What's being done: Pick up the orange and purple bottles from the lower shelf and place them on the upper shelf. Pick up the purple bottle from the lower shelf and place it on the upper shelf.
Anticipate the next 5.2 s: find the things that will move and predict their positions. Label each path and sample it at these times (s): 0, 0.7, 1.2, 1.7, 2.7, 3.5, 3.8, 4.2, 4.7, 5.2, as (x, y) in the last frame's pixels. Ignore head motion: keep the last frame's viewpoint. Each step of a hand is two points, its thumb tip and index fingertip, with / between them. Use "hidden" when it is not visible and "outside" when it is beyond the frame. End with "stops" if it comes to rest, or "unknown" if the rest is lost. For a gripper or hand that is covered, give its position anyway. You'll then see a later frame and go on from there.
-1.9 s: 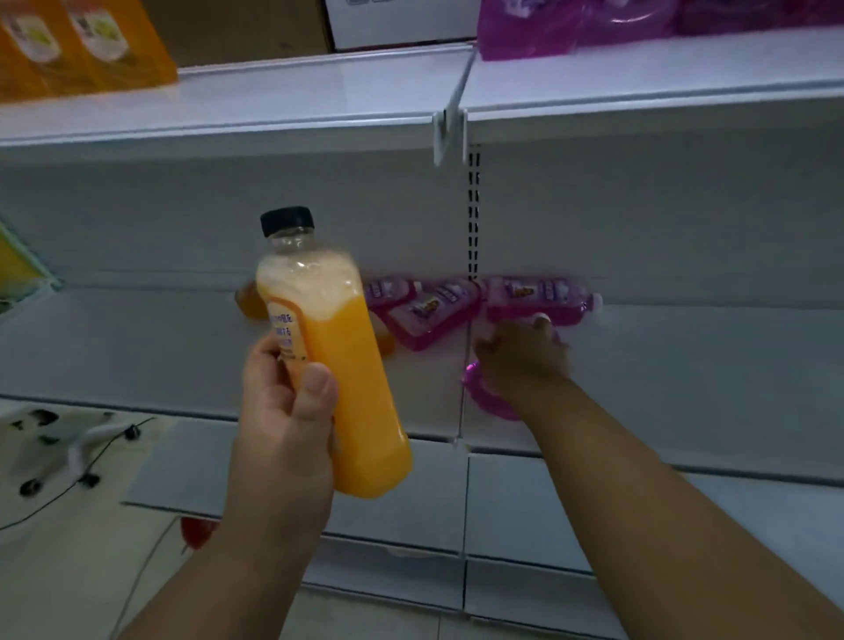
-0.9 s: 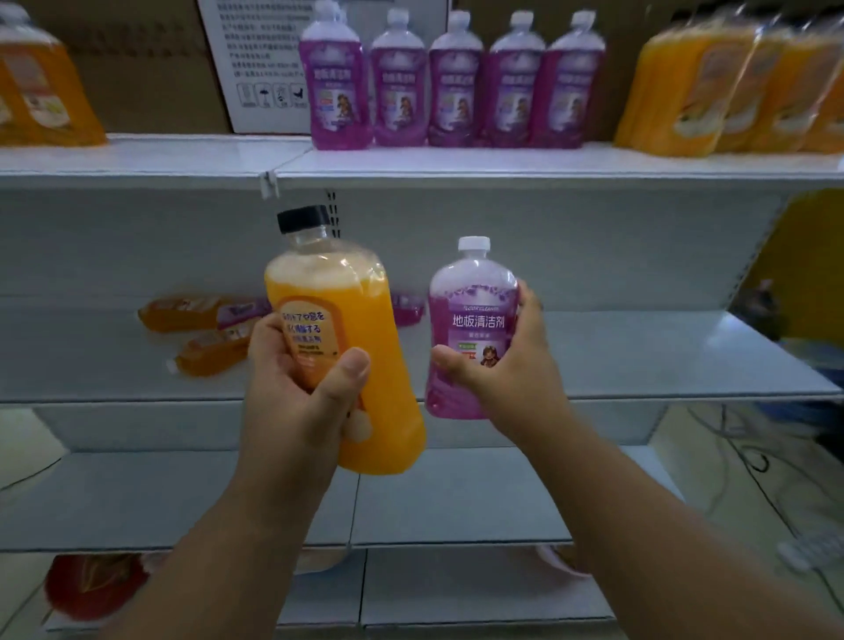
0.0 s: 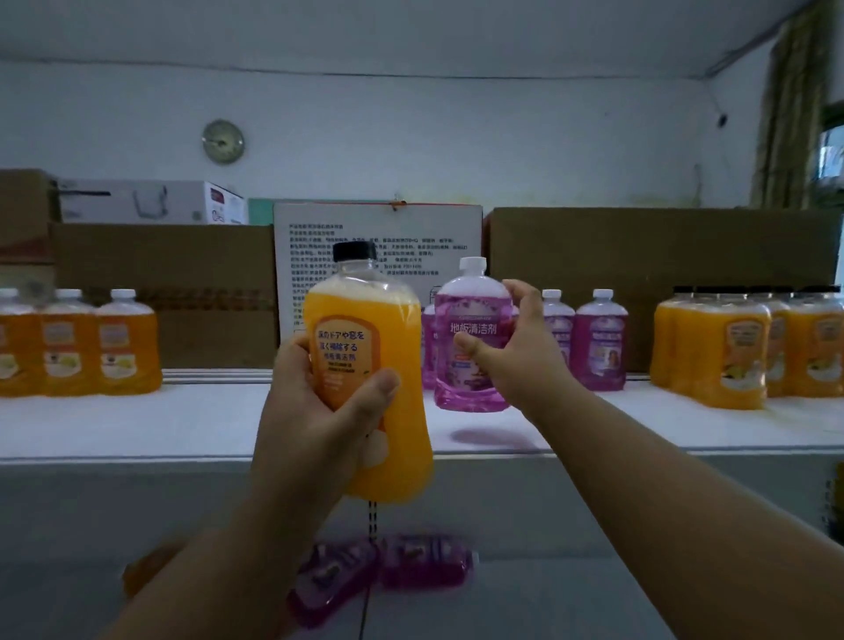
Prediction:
orange bottle with black cap: (368, 376) (373, 352) (415, 348) (815, 340) outside (794, 352) (788, 351) outside hidden hidden
purple bottle with white cap: (472, 339) (449, 349) (459, 351) stops
left hand: (386, 380)/(347, 339) (392, 343)/(360, 323) (432, 347)/(393, 311) outside/(753, 335) outside/(776, 398) outside/(764, 401) outside/(764, 406) outside/(843, 404) outside outside
right hand: (455, 339)/(494, 284) (440, 347)/(465, 307) (443, 294)/(443, 302) outside outside (795, 366)/(807, 330) (787, 365)/(805, 334) outside outside/(687, 560) outside/(440, 600)

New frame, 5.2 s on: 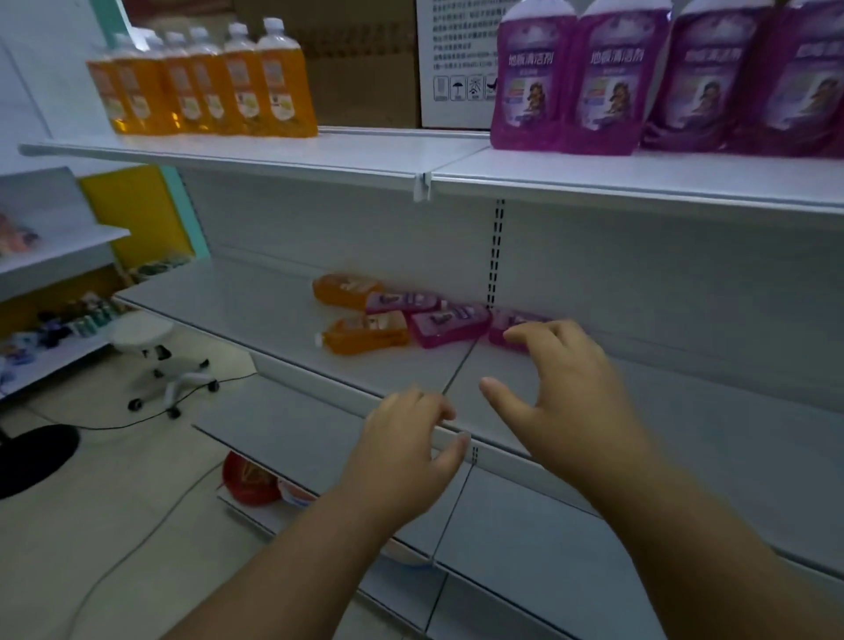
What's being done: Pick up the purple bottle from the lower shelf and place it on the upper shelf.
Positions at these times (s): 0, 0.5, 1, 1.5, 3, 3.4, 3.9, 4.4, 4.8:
purple bottle with white cap: (450, 325) (450, 325) (460, 321) (407, 307) (137, 356) (120, 180) outside (737, 65) (728, 66)
purple bottle with white cap: (517, 329) (517, 329) (517, 329) (537, 333) (325, 331) (366, 131) outside outside outside
left hand: (468, 429)/(456, 411) (447, 327)/(444, 329) (458, 351)/(445, 306) (389, 278)/(408, 292) (97, 324)/(197, 309) outside/(206, 139) outside (794, 34)/outside (760, 73)/outside
right hand: (482, 379)/(504, 329) (483, 316)/(501, 302) (484, 331)/(507, 323) (490, 329)/(513, 311) (279, 367)/(356, 324) (241, 90)/(469, 28) outside outside (839, 96)/outside

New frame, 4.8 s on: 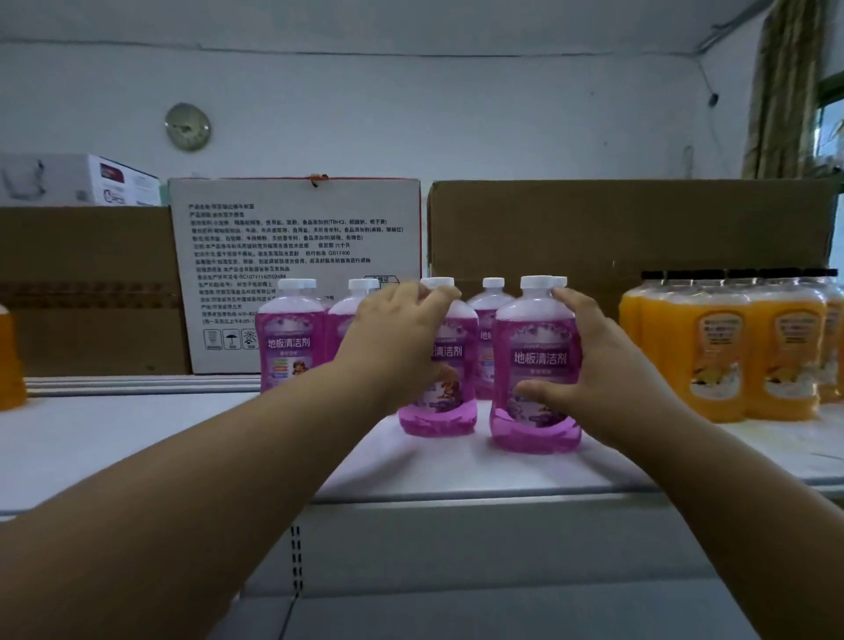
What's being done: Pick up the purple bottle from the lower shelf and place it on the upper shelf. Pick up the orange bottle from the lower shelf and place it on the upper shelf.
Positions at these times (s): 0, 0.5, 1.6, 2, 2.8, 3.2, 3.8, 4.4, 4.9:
purple bottle with white cap: (535, 369) (524, 363) (501, 349) (498, 336) hidden hidden hidden hidden hidden
orange bottle with white cap: (58, 614) (58, 614) (58, 614) (58, 614) (58, 614) (58, 614) (58, 614) outside outside
left hand: (460, 368)/(455, 283) (451, 356)/(443, 284) (495, 442)/(468, 416) (480, 438)/(459, 410) outside outside outside outside outside
right hand: (509, 391)/(544, 288) (505, 380)/(535, 287) (489, 366)/(516, 290) (445, 364)/(480, 287) outside outside outside outside/(41, 610) outside

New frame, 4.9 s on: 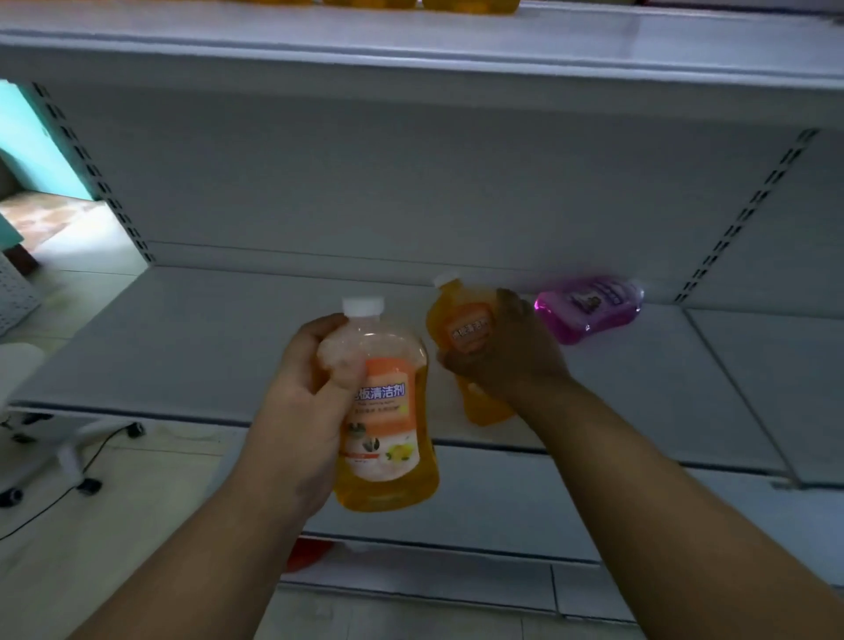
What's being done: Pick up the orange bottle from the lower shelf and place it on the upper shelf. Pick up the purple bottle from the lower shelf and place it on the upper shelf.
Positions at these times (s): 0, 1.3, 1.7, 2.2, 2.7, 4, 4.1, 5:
orange bottle with white cap: (378, 409) (154, 4) outside outside outside outside stops
orange bottle with white cap: (472, 350) hidden hidden outside outside outside outside hidden

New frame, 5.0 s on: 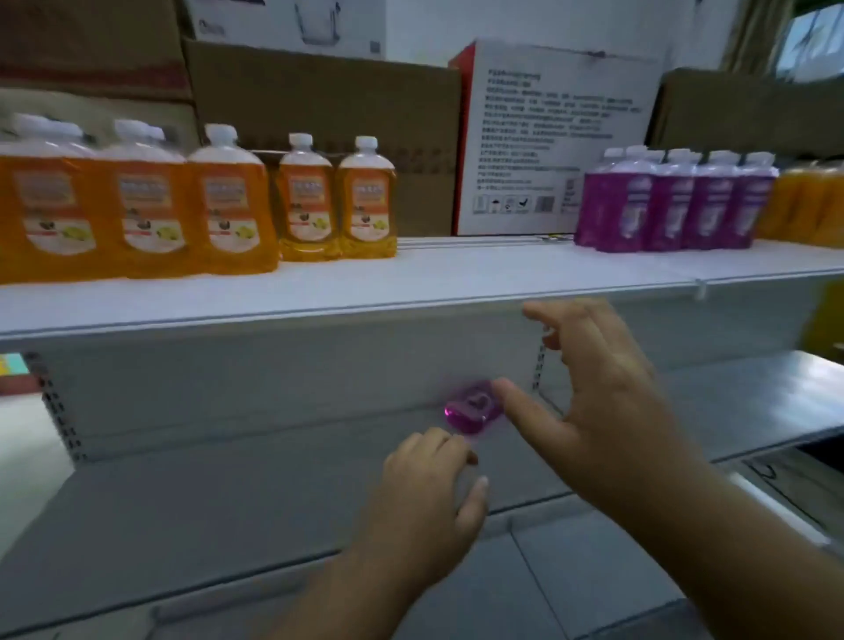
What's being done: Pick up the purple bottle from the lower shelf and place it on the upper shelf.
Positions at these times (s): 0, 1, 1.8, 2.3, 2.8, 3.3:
purple bottle with white cap: (475, 406) (481, 405) (805, 350) outside outside (778, 214)
left hand: (485, 477)/(475, 464) (497, 416)/(465, 400) outside/(813, 329) outside outside/(812, 232) (834, 255)/(767, 249)
right hand: (499, 388)/(518, 312) (585, 411)/(591, 379) outside outside outside (814, 224)/(829, 161)

